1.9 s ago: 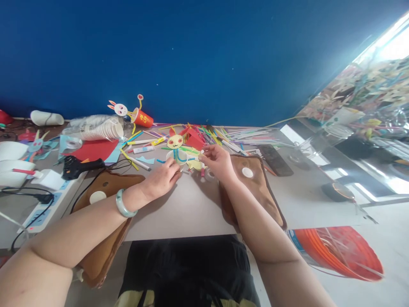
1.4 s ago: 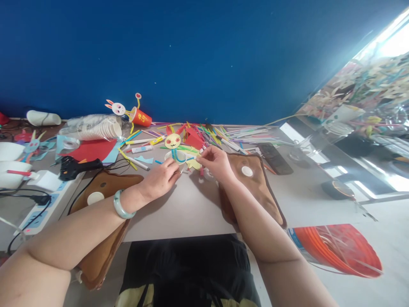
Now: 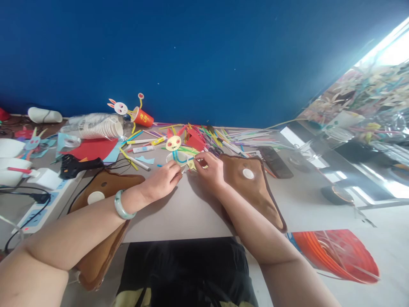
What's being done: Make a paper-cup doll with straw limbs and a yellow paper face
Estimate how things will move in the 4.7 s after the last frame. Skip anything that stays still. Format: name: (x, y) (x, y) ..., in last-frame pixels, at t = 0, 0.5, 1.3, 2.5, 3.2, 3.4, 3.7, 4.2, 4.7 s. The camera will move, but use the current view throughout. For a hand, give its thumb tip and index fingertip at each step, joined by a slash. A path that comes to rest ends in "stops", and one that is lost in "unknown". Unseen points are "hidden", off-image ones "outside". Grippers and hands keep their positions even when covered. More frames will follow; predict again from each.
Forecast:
left hand: (179, 173)/(177, 177) (179, 173)/(178, 177) (179, 173)/(177, 177) (180, 165)/(176, 167) (175, 182)/(177, 181) (179, 182)/(177, 181) (181, 186)/(176, 187) (183, 184)/(176, 185) (184, 170)/(177, 171)
right hand: (197, 160)/(194, 162) (196, 161)/(192, 159) (197, 160)/(192, 160) (196, 156)/(201, 158) (199, 155)/(203, 156) (198, 156)/(203, 157) (196, 158)/(200, 160) (200, 154)/(201, 156) (192, 169)/(190, 171)

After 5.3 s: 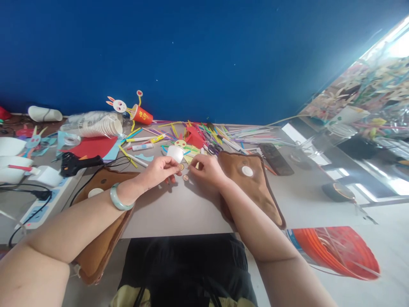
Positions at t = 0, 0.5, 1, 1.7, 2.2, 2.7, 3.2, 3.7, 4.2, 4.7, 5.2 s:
white glue pen: (142, 147) (142, 147) (142, 147) (142, 147) (142, 147) (142, 147) (142, 147) (142, 147) (139, 147) (179, 148) (190, 169)
small yellow paper disc: (181, 167) (182, 167) (183, 163) (183, 172) (183, 171) (184, 166) (189, 193) (184, 215) (183, 218) (188, 202) (189, 190)
left hand: (185, 166)/(180, 169) (186, 166)/(181, 170) (180, 166)/(176, 164) (181, 169)/(180, 168) (185, 167)/(183, 172) (184, 167)/(182, 169) (185, 194)/(185, 193) (181, 217)/(181, 217) (178, 216)/(179, 216) (187, 204)/(187, 202) (185, 189)/(187, 190)
right hand: (191, 168)/(192, 171) (182, 168)/(185, 170) (184, 163)/(189, 167) (184, 169)/(187, 172) (183, 169)/(183, 166) (184, 166)/(189, 168) (217, 140)/(219, 147) (183, 146)/(182, 146) (147, 150)/(145, 148) (174, 152)/(177, 150) (187, 174)/(189, 168)

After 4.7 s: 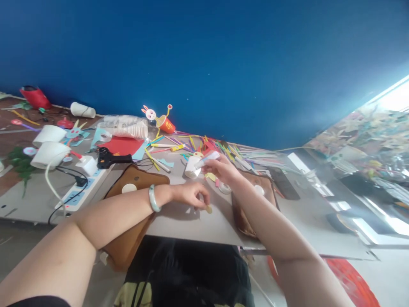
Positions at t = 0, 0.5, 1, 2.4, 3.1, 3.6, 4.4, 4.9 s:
white glue pen: (207, 159) (214, 180) (211, 188) (217, 178) (207, 188) (205, 188) (205, 187) (203, 190)
small yellow paper disc: (209, 210) (209, 199) (204, 207) (199, 198) (195, 196) (197, 193) (194, 195) (193, 195)
small clear pen cap: hidden (204, 179) (202, 187) hidden hidden (190, 184) stops
left hand: (209, 212)/(207, 209) (206, 198)/(207, 198) (200, 202)/(202, 205) (198, 195)/(193, 198) (193, 191)/(188, 192) (189, 203)/(190, 208) (185, 211)/(193, 205) (186, 211)/(193, 203)
right hand: (203, 162)/(203, 160) (211, 183)/(211, 178) (208, 190)/(206, 187) (212, 182)/(204, 173) (208, 193)/(204, 190) (205, 193)/(202, 190) (205, 192)/(202, 188) (203, 195)/(199, 193)

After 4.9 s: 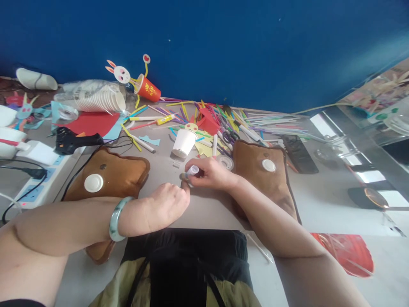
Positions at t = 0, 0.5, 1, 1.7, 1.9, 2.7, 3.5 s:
right hand: (193, 177)/(188, 175) (193, 169)/(190, 166) (191, 172)/(187, 167) (194, 171)/(192, 168) (190, 175)/(188, 172) stops

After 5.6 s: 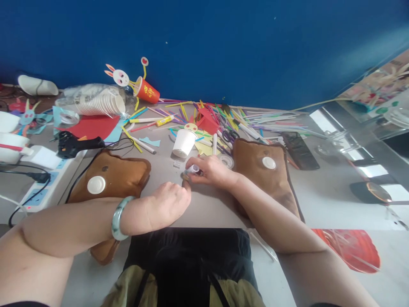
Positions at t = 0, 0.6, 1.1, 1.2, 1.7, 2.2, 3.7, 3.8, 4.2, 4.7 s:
white glue pen: (192, 170) (192, 162) (183, 163) (182, 163) (178, 162) (182, 162) (196, 159) (199, 159) (194, 169) (198, 162)
right hand: (190, 173)/(188, 170) (193, 168)/(187, 161) (188, 174)/(180, 167) (188, 174)/(180, 166) (187, 174)/(178, 168) (187, 175)/(180, 165) (196, 167)/(188, 156) (199, 165)/(188, 152) (192, 174)/(188, 171) (195, 166)/(193, 165)

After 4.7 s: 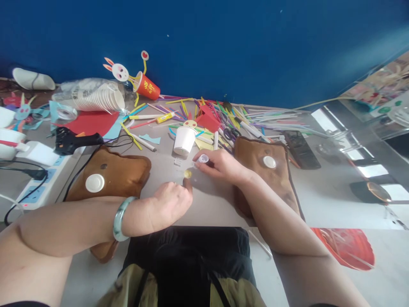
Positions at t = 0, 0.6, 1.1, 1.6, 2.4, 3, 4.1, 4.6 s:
white glue pen: (202, 159) (198, 164) (216, 149) (199, 151) stops
small yellow paper disc: (188, 174) (188, 174) (188, 175) (188, 175) (197, 164) (199, 157) (206, 143) (205, 145)
left hand: (176, 193)/(187, 182) (177, 193)/(187, 183) (175, 194)/(188, 181) (177, 192)/(186, 184) (189, 178)/(185, 181) (198, 160)/(193, 161) (193, 143)/(178, 131) (194, 132)/(189, 137)
right hand: (196, 164)/(194, 163) (192, 168)/(191, 167) (213, 150)/(210, 141) (198, 170)/(192, 171) (199, 162)/(201, 162) (201, 158)/(204, 158) (205, 142)/(209, 145) (208, 145)/(210, 148)

